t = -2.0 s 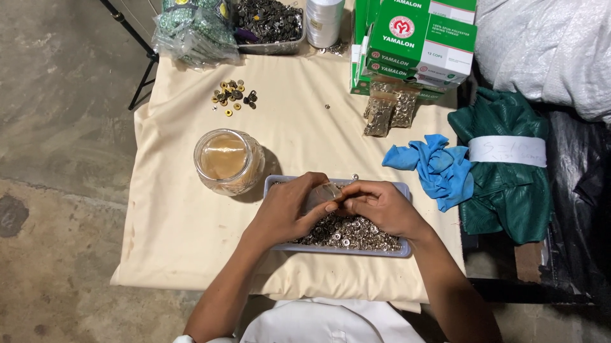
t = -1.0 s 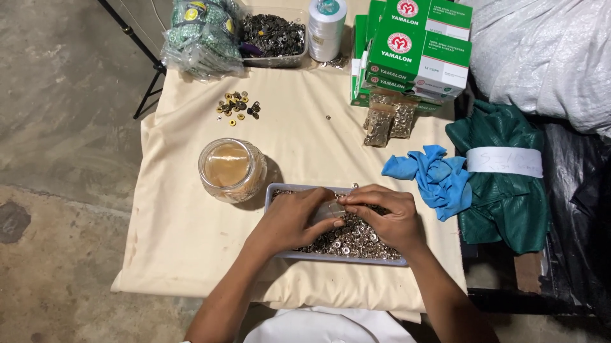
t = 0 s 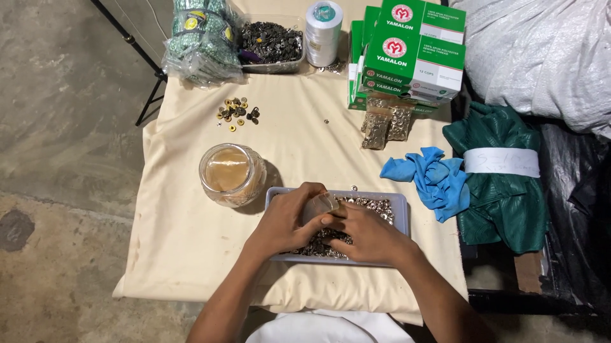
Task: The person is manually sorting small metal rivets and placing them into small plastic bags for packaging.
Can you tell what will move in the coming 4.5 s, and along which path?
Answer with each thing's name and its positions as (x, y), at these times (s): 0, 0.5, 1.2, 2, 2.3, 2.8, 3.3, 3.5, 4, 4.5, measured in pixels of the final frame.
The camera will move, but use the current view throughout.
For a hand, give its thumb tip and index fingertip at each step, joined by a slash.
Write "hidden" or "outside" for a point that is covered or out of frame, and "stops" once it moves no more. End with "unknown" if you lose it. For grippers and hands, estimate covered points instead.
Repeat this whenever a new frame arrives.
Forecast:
left hand: (332, 219)/(325, 191) (330, 212)/(323, 187) (332, 212)/(325, 189) (337, 225)/(331, 198) (339, 229)/(334, 201) (334, 223)/(331, 184) (334, 221)/(326, 185) (334, 229)/(332, 196) (335, 229)/(327, 191) (334, 224)/(331, 189)
right hand: (326, 242)/(323, 230) (336, 218)/(327, 211) (329, 223)/(333, 225) (343, 208)/(340, 201) (346, 209)/(338, 203) (322, 241)/(323, 227) (336, 225)/(325, 217) (341, 217)/(329, 211) (342, 213)/(331, 209) (346, 211)/(336, 212)

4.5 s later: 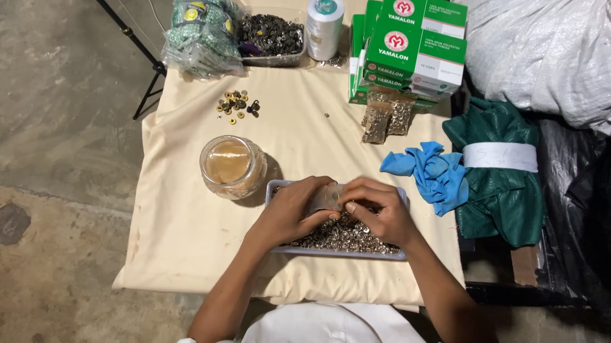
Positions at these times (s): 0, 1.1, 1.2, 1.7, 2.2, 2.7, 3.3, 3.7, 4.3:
right hand: (348, 203)/(338, 204) (338, 206)/(333, 202) (331, 218)/(329, 212) (339, 217)/(335, 213) (350, 196)/(338, 189) (347, 207)/(335, 190) (347, 209)/(336, 193) (346, 210)/(333, 189) (345, 212)/(335, 198)

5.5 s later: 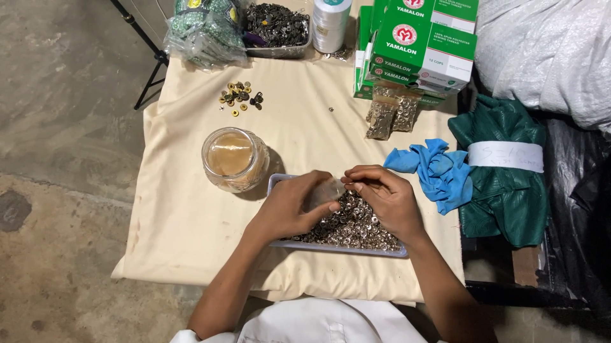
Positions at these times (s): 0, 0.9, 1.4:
small clear plastic bag: (326, 191) (328, 192) (338, 194)
left hand: (337, 206)/(334, 177) (336, 210)/(333, 178) (334, 210)/(342, 188)
right hand: (356, 187)/(352, 175) (350, 201)/(343, 184) (358, 189)/(350, 187)

